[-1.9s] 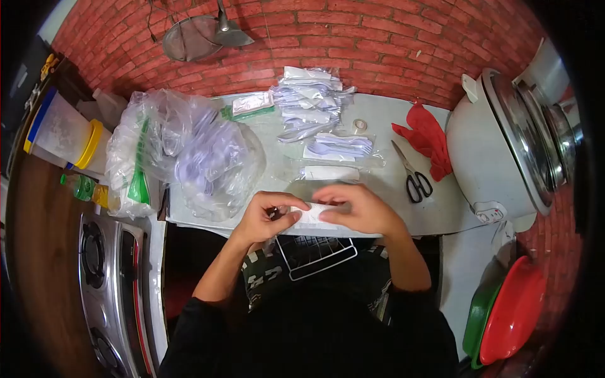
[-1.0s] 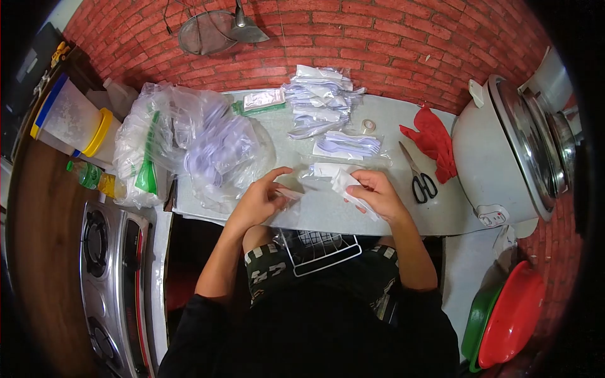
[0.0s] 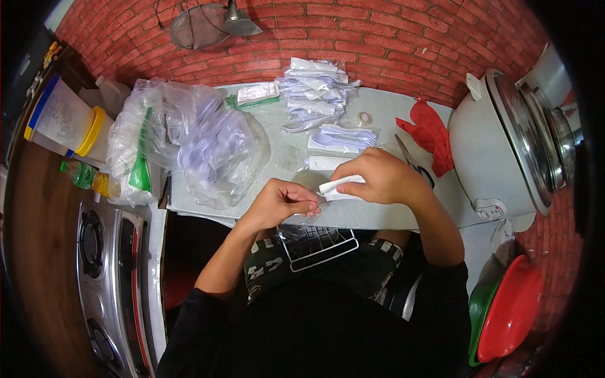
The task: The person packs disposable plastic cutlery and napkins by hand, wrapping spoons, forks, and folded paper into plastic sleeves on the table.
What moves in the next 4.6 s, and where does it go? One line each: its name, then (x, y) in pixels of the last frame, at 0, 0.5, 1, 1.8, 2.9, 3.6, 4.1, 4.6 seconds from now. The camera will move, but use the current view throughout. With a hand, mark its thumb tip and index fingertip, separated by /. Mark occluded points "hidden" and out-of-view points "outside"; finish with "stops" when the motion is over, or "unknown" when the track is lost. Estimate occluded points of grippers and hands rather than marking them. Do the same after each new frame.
folded white paper napkin: (340, 187) (347, 192) (334, 202) (342, 202) (332, 222) (314, 216) (349, 193) (336, 203)
clear plastic sleeve: (300, 212) (307, 222) (305, 233) (307, 235) (301, 236) (297, 219) (309, 207) (305, 219)
right hand: (342, 188)/(337, 182) (349, 188)/(349, 183) (336, 198)/(337, 192) (345, 197)/(345, 191) (328, 220)/(324, 214) (316, 210)/(315, 206) (350, 189)/(348, 182) (331, 200)/(324, 196)

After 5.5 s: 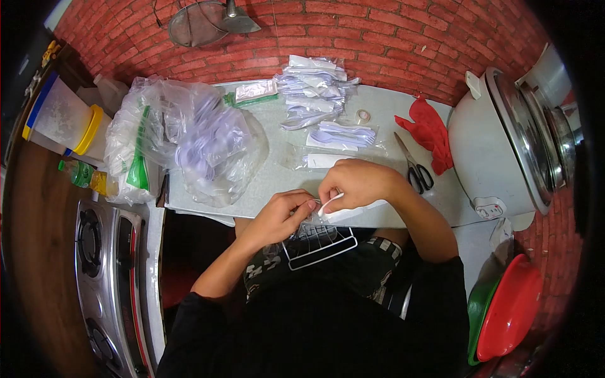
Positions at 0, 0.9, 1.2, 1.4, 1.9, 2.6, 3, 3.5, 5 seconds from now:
folded white paper napkin: (346, 207) (331, 201) (330, 201) (335, 211) (326, 215) (330, 205) (336, 218) (350, 176) (350, 184)
clear plastic sleeve: (306, 227) (298, 223) (293, 221) (292, 226) (286, 232) (289, 227) (291, 222) (309, 210) (285, 217)
left hand: (313, 205)/(314, 206) (312, 206)/(316, 196) (308, 202)/(310, 195) (306, 193)/(308, 186) (301, 196)/(299, 201) (314, 184)/(311, 189) (299, 192)/(296, 203) (320, 207)/(317, 200) (310, 184)/(317, 186)
right hand: (331, 211)/(333, 203) (317, 198)/(319, 191) (322, 201)/(322, 191) (323, 207)/(318, 199) (317, 207)/(313, 205) (321, 196)/(316, 187) (325, 211)/(323, 210) (343, 160)/(339, 149) (333, 181)/(335, 168)

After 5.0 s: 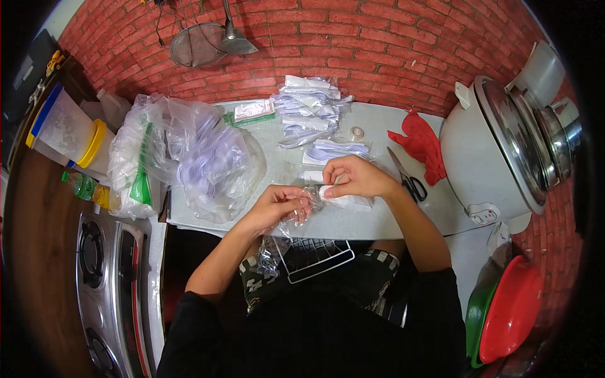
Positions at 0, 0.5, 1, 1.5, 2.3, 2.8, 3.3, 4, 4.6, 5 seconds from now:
folded white paper napkin: (344, 198) (341, 203) (340, 208) (335, 211) (316, 204) (311, 199) (303, 191) (290, 204) (290, 187) (289, 177)
clear plastic sleeve: (284, 232) (288, 240) (286, 243) (285, 245) (288, 239) (283, 229) (291, 213) (288, 208) (289, 190) (289, 179)
left hand: (306, 200)/(313, 201) (316, 210)/(320, 216) (318, 217)/(321, 220) (320, 220)/(323, 224) (317, 207)/(321, 213) (313, 196)/(317, 201) (312, 179)/(317, 181) (308, 172)/(312, 171) (335, 166)/(339, 162) (306, 145)/(312, 150)
right hand: (328, 196)/(330, 184) (327, 204)/(325, 187) (322, 208)/(323, 190) (328, 208)/(325, 202) (325, 196)/(320, 190) (319, 190)/(319, 187) (316, 174)/(316, 171) (314, 170)/(310, 168) (352, 167)/(348, 155) (376, 163)/(369, 145)

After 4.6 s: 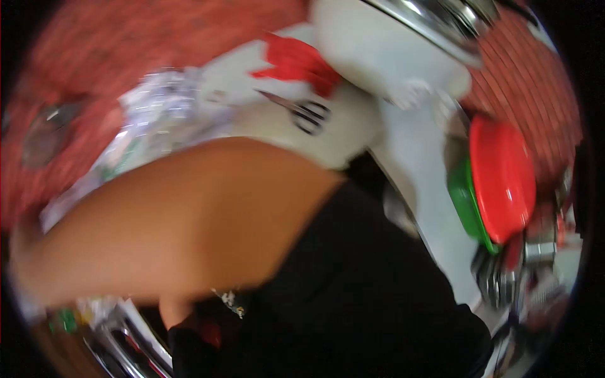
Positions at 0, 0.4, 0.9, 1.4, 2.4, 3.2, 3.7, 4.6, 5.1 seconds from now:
folded white paper napkin: (179, 202) (178, 190) (180, 198) (183, 209) (190, 231) (182, 218) (160, 267) (146, 325) (148, 317)
clear plastic sleeve: (180, 205) (180, 191) (192, 214) (184, 212) (189, 230) (182, 217) (158, 265) (144, 325) (144, 315)
left hand: (185, 163)/(191, 153) (172, 149)/(182, 148) (167, 172)/(172, 173) (162, 170)/(169, 167) (168, 168)/(173, 164) (162, 186)/(165, 181) (134, 248)/(135, 245) (124, 323)/(122, 319) (127, 313)/(124, 310)
right hand: (200, 152)/(183, 146) (216, 131)/(199, 117) (72, 190)/(72, 183) (95, 359)/(93, 362) (190, 198)/(194, 202) (150, 179)/(145, 159) (122, 211)/(122, 208) (76, 208)/(77, 207) (85, 202)/(86, 204)

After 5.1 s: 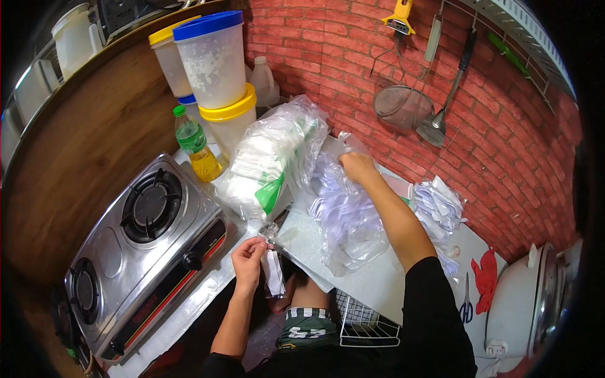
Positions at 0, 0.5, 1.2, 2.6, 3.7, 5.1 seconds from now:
folded white paper napkin: (273, 272) (276, 274) (303, 274) (409, 315) (408, 306) (337, 293)
clear plastic sleeve: (273, 267) (276, 269) (303, 270) (418, 306) (413, 299) (339, 285)
white plastic spoon: hidden hidden (386, 141) (457, 289) (413, 303) (339, 289)
left hand: (263, 244)/(263, 239) (267, 245)/(266, 240) (302, 240)/(304, 238) (440, 287)/(439, 284) (428, 274)/(429, 273) (337, 263)/(342, 262)
right hand: (349, 166)/(344, 165) (345, 163)/(343, 161) (388, 151)/(385, 145) (463, 291)/(463, 284) (458, 260)/(456, 256) (370, 238)/(371, 233)

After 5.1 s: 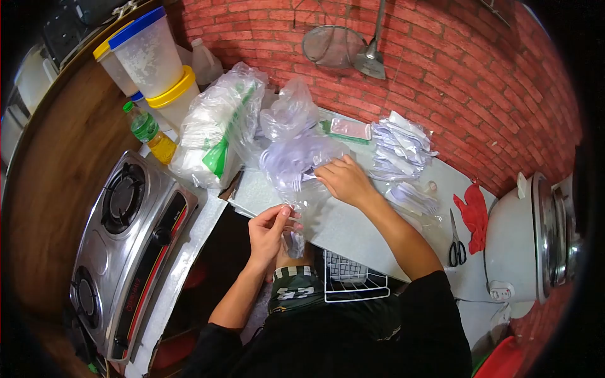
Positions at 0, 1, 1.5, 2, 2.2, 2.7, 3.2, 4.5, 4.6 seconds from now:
folded white paper napkin: (293, 242) (390, 250) (396, 251) (409, 234) (409, 229) (421, 222) (396, 224) (405, 211) (405, 206)
clear plastic sleeve: (293, 232) (400, 242) (403, 243) (413, 228) (412, 222) (420, 217) (396, 222) (404, 210) (404, 205)
white plastic spoon: (294, 237) (393, 248) (399, 248) (413, 231) (413, 225) (421, 220) (396, 224) (405, 211) (406, 205)
white plastic fork: (308, 177) (444, 224) (435, 224) (419, 222) (415, 220) (421, 220) (396, 227) (405, 211) (406, 205)
left hand: (286, 210)/(293, 209) (420, 217)/(421, 215) (428, 214)/(430, 213) (419, 196)/(421, 192) (419, 194)/(421, 191) (415, 207)/(418, 191) (399, 198)/(396, 195) (395, 202)/(395, 202) (395, 199)/(395, 197)
right hand: (321, 180)/(321, 175) (451, 224)/(450, 217) (444, 217)/(444, 214) (440, 217)/(443, 208) (434, 216)/(437, 205) (434, 199)/(435, 193) (392, 225)/(394, 213) (406, 216)/(410, 206) (409, 210)/(413, 198)

